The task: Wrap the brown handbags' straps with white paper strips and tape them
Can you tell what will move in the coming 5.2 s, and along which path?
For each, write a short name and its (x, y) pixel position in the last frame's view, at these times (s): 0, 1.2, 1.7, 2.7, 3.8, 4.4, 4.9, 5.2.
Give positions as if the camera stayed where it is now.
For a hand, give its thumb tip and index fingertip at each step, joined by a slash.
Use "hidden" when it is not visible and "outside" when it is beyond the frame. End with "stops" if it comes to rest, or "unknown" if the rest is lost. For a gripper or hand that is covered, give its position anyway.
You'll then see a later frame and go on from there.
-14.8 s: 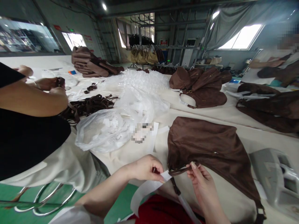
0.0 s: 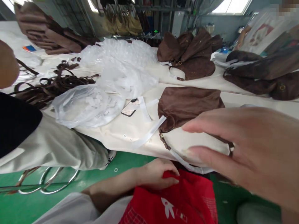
brown handbag: (189, 107) (192, 109) (193, 109) stops
white paper strip: (149, 133) (140, 141) (136, 157) (139, 154) (154, 153) (172, 129) (171, 133) (150, 156)
left hand: (176, 182)/(179, 177) (159, 126)/(154, 129) (158, 137)/(153, 143) (167, 136)/(163, 139) (173, 128)/(172, 132) (172, 135)/(172, 134) (171, 136)/(174, 132) (176, 132)/(174, 137)
right hand: (196, 144)/(190, 133) (171, 119)/(165, 127) (162, 128)/(163, 135) (177, 136)/(173, 129) (180, 135)/(175, 131) (174, 130)/(176, 135) (176, 127)/(179, 136) (178, 128)/(178, 136)

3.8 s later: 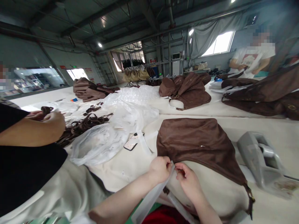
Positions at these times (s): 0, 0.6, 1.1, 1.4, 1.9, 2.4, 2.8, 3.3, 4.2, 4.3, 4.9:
brown handbag: (194, 142) (191, 141) (192, 141) (191, 141) (183, 141) (182, 140) (184, 140) (185, 142) (183, 144) stops
white paper strip: (152, 198) (169, 164) (168, 169) (145, 200) (143, 191) (143, 190) (144, 191) (138, 196) (136, 206) (135, 210) (158, 173)
piece of clear tape: hidden hidden hidden hidden hidden (279, 172) (283, 185) (230, 165) (163, 173) (165, 174) (167, 171)
left hand: (170, 164)/(170, 168) (169, 173)/(170, 171) (167, 174)/(171, 168) (173, 169)/(172, 175) (163, 166)/(162, 173) (161, 166)/(162, 173) (162, 166)/(161, 173) (161, 169)/(161, 176) (164, 169)/(161, 179) (166, 172)/(164, 184) (161, 174)/(162, 183)
right hand: (179, 172)/(174, 167) (171, 166)/(174, 173) (172, 162)/(177, 173) (173, 163)/(176, 174) (286, 168)/(289, 168) (294, 180)/(296, 180) (287, 190)/(287, 193) (235, 174)/(232, 172) (161, 174)/(163, 181) (161, 177)/(162, 181) (169, 174)/(170, 177)

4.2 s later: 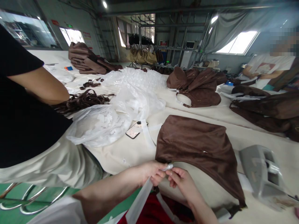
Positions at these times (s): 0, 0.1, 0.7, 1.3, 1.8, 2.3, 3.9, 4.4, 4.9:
brown handbag: (195, 146) (195, 147) (194, 148) (196, 148) (196, 149) (191, 145) hidden hidden (202, 146)
white paper strip: (142, 199) (141, 203) (166, 170) (166, 172) (142, 208) (149, 194) hidden hidden hidden
white paper strip: (147, 133) (147, 133) (147, 133) (147, 133) (147, 133) (147, 133) (147, 133) (142, 127) (149, 132)
left hand: (172, 166)/(167, 176) (173, 170)/(170, 181) (168, 172)/(167, 179) (162, 176)/(163, 177) (167, 181)/(166, 183) (153, 159)/(154, 163) (147, 145)/(147, 152) (141, 136)/(142, 135) (149, 116)/(146, 118)
right hand: (168, 171)/(167, 177) (166, 173)/(167, 176) (175, 172)/(175, 174) (169, 173)/(168, 183) (168, 171)/(166, 182) (195, 172)/(194, 167) unknown

